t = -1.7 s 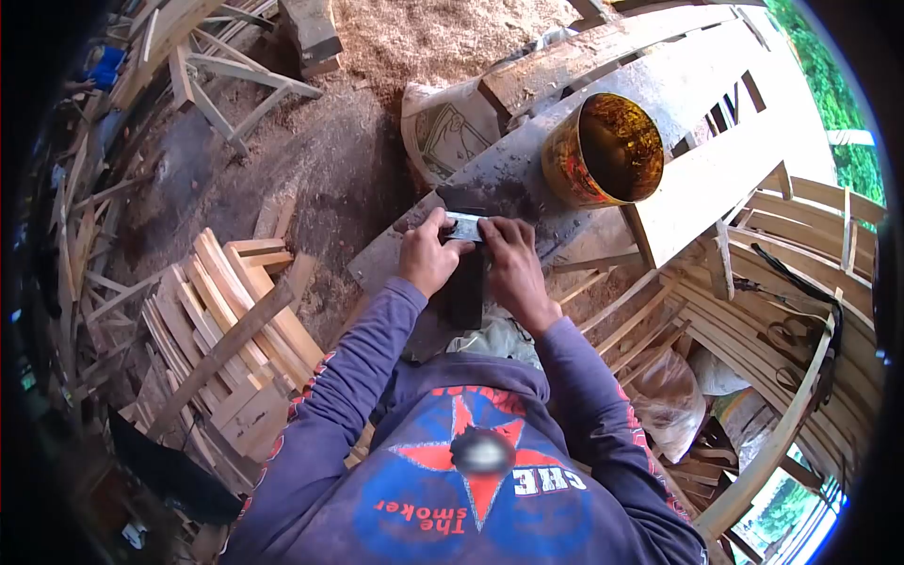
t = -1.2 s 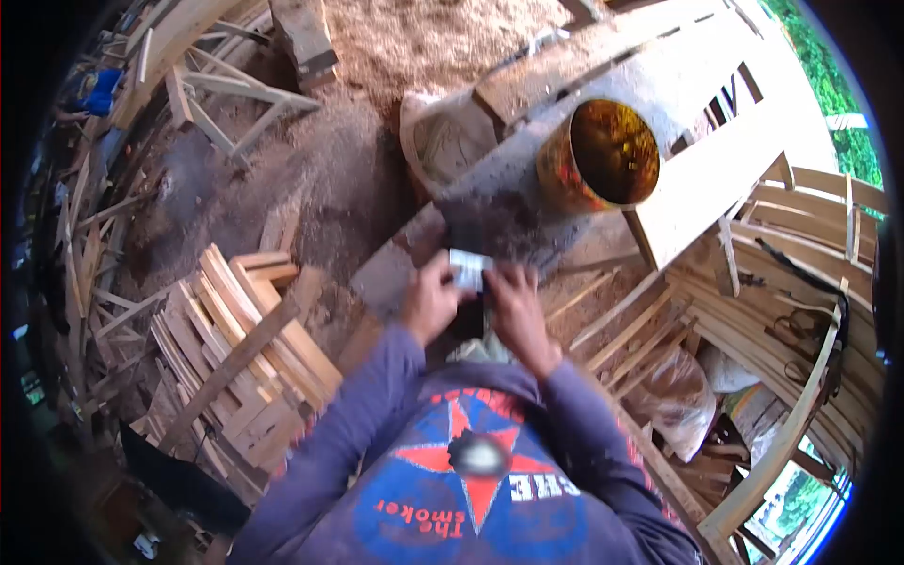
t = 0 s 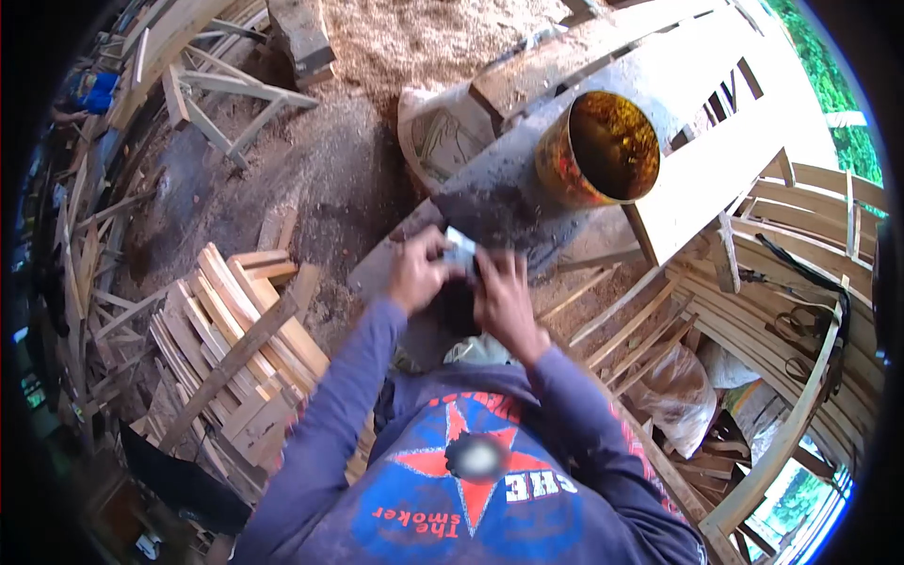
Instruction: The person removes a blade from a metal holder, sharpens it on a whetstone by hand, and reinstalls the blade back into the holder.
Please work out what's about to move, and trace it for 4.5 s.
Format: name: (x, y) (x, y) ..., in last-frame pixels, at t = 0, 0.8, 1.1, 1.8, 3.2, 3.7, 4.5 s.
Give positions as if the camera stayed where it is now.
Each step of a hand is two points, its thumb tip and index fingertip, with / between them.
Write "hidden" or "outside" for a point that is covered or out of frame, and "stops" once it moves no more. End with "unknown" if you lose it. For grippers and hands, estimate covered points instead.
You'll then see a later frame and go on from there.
metal blade holder with blade: (460, 251) (468, 280) (465, 279) (443, 242) (471, 275) (470, 264) (445, 237)
left hand: (459, 269)/(452, 249) (463, 295)/(454, 277) (458, 289)/(451, 272) (445, 253)/(432, 240) (472, 291)/(458, 280) (464, 275)/(454, 256) (451, 257)/(436, 244)
right hand: (473, 281)/(481, 252) (477, 308)/(487, 275) (473, 303)/(483, 270) (466, 265)/(462, 236) (491, 289)/(482, 262) (483, 291)/(493, 261) (467, 261)/(462, 228)

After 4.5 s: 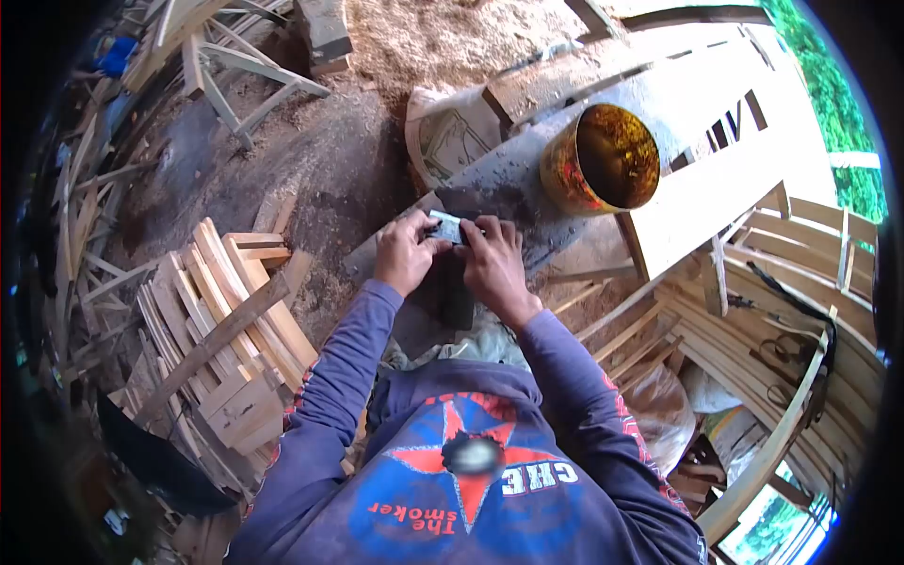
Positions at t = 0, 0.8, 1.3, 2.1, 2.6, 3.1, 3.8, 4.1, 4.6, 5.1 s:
metal blade holder with blade: (446, 229) (451, 261) (468, 268) (482, 218) (478, 278) (487, 263) (464, 257) (477, 266) (515, 243) (536, 245)
left hand: (450, 249)/(436, 235) (461, 269)/(439, 263) (459, 285)/(455, 266) (487, 210)/(480, 182) (457, 237)/(462, 235) (470, 263)/(450, 228) (416, 209)/(414, 222) (408, 193)/(418, 216) (479, 220)/(475, 202) (505, 222)/(502, 205)
right hand: (465, 254)/(463, 222) (480, 260)/(460, 237) (482, 296)/(488, 263) (499, 238)/(487, 225) (508, 266)/(471, 266) (517, 248)/(470, 256) (500, 241)/(451, 255) (515, 255)/(468, 273) (560, 236)/(515, 240) (580, 235)/(537, 230)

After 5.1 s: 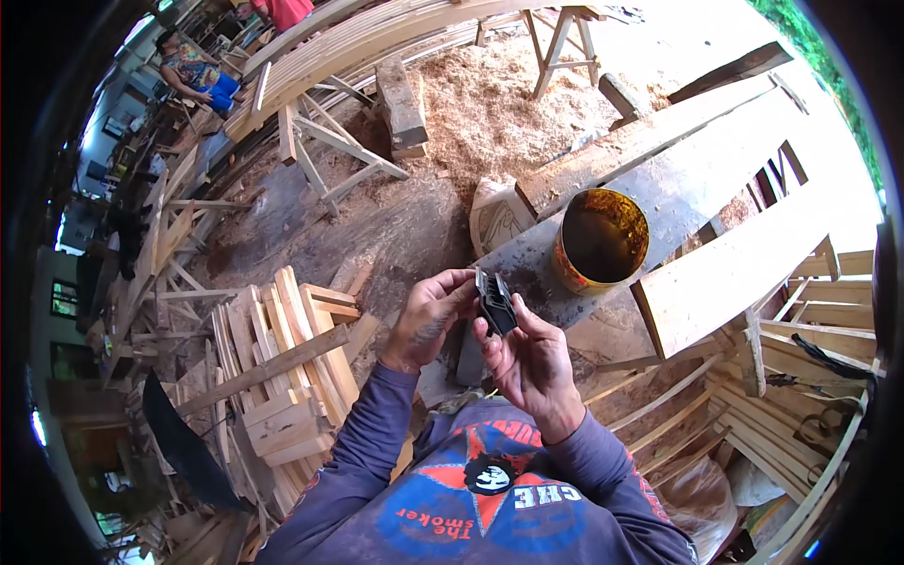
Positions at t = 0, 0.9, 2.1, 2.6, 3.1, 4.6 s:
metal blade holder with blade: (494, 302) (490, 306) (409, 361) (434, 360) (433, 353) (469, 342)
left hand: (471, 284)/(481, 274) (466, 286)/(480, 276) (383, 343)/(392, 341) (409, 340)/(412, 322) (403, 358)/(409, 327) (405, 361)/(427, 330)
right hand: (525, 294)/(486, 289) (520, 300)/(481, 296) (406, 379)/(405, 347) (435, 372)/(436, 341) (435, 365)/(439, 335) (483, 346)/(473, 324)

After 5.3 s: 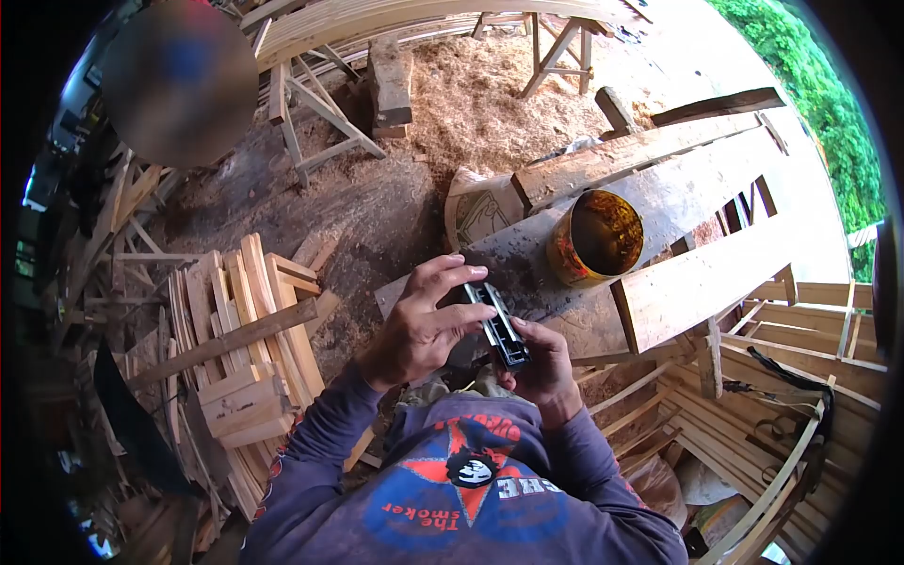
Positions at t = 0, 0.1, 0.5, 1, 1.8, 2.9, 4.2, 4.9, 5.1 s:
metal blade holder with blade: (496, 323) (495, 328) (495, 353) (487, 363) (599, 233) hidden (512, 270) (474, 300) (473, 299)
dark rectangular whetstone: (463, 353) (463, 353) (463, 353) (463, 353) (463, 353) (455, 293) (460, 295) (467, 334) (467, 334)
left hand: (473, 326)/(491, 312) (470, 330)/(486, 322) (476, 342)/(478, 335) (482, 343)/(476, 337) (458, 330)/(442, 316) (449, 315)/(439, 300) (448, 254)/(435, 239) (465, 309)/(476, 288) (465, 306)/(476, 290)
right hand: (523, 318)/(493, 323) (518, 317)/(491, 327) (499, 326)/(477, 344) (489, 335)/(482, 385) (599, 263)/(592, 250) (590, 251)/(592, 243) (509, 288)/(517, 270) (475, 322)/(482, 301) (470, 317)/(483, 297)

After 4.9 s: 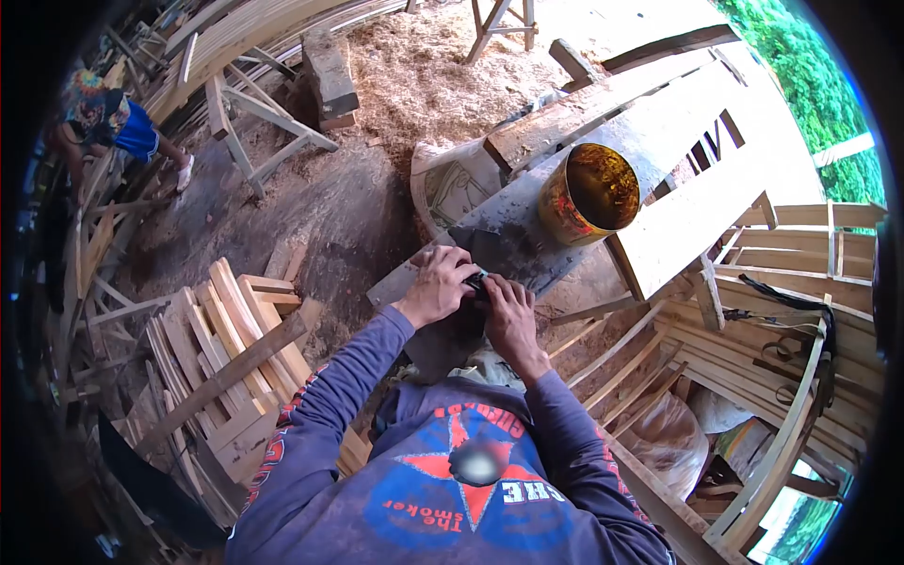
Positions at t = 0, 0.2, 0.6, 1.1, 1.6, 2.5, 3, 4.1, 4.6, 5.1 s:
metal blade holder with blade: (477, 281) (476, 280) (479, 278) (479, 257) (479, 266) (483, 258) (474, 292) (479, 265) (481, 246) (472, 297)
left hand: (470, 292)/(477, 267) (469, 289)/(477, 269) (470, 289)/(480, 269) (471, 272)/(479, 255) (468, 270)/(471, 255) (473, 265)/(480, 251) (466, 300)/(474, 283) (467, 277)/(475, 266) (473, 247)/(480, 240) (473, 292)/(477, 282)
right hand: (483, 304)/(486, 280) (477, 299)/(486, 276) (484, 300)/(489, 274) (486, 289)/(489, 260) (485, 290)/(487, 260) (490, 289)/(489, 255) (477, 316)/(479, 289) (485, 291)/(487, 263) (491, 270)/(490, 241) (483, 309)/(485, 284)

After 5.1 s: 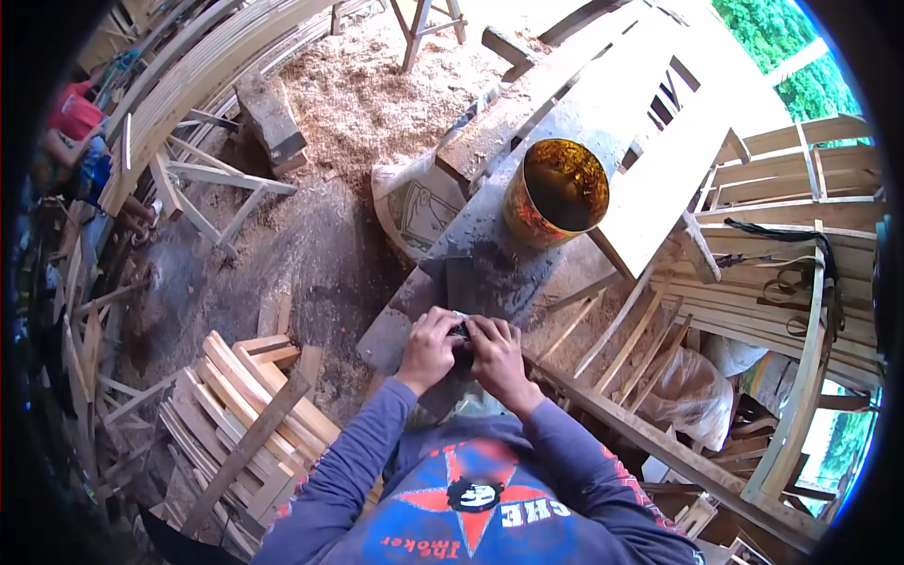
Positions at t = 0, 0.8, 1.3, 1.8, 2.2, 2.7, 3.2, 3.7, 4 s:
metal blade holder with blade: (459, 328) (452, 278) (452, 301) (447, 298) (454, 311) (452, 309) (433, 282) (443, 320) (440, 318)
left hand: (459, 323)/(460, 312) (448, 284)/(447, 275) (447, 307)/(445, 291) (449, 308)/(443, 292) (459, 324)/(448, 305) (454, 325)/(446, 307) (436, 294)/(431, 283) (449, 328)/(438, 318) (447, 326)/(436, 318)
right hand: (473, 337)/(468, 312) (468, 305)/(460, 279) (468, 314)/(460, 294) (466, 314)/(455, 293) (475, 329)/(466, 304) (476, 327)/(462, 305) (459, 297)/(444, 275) (468, 325)/(451, 307) (469, 318)/(448, 301)

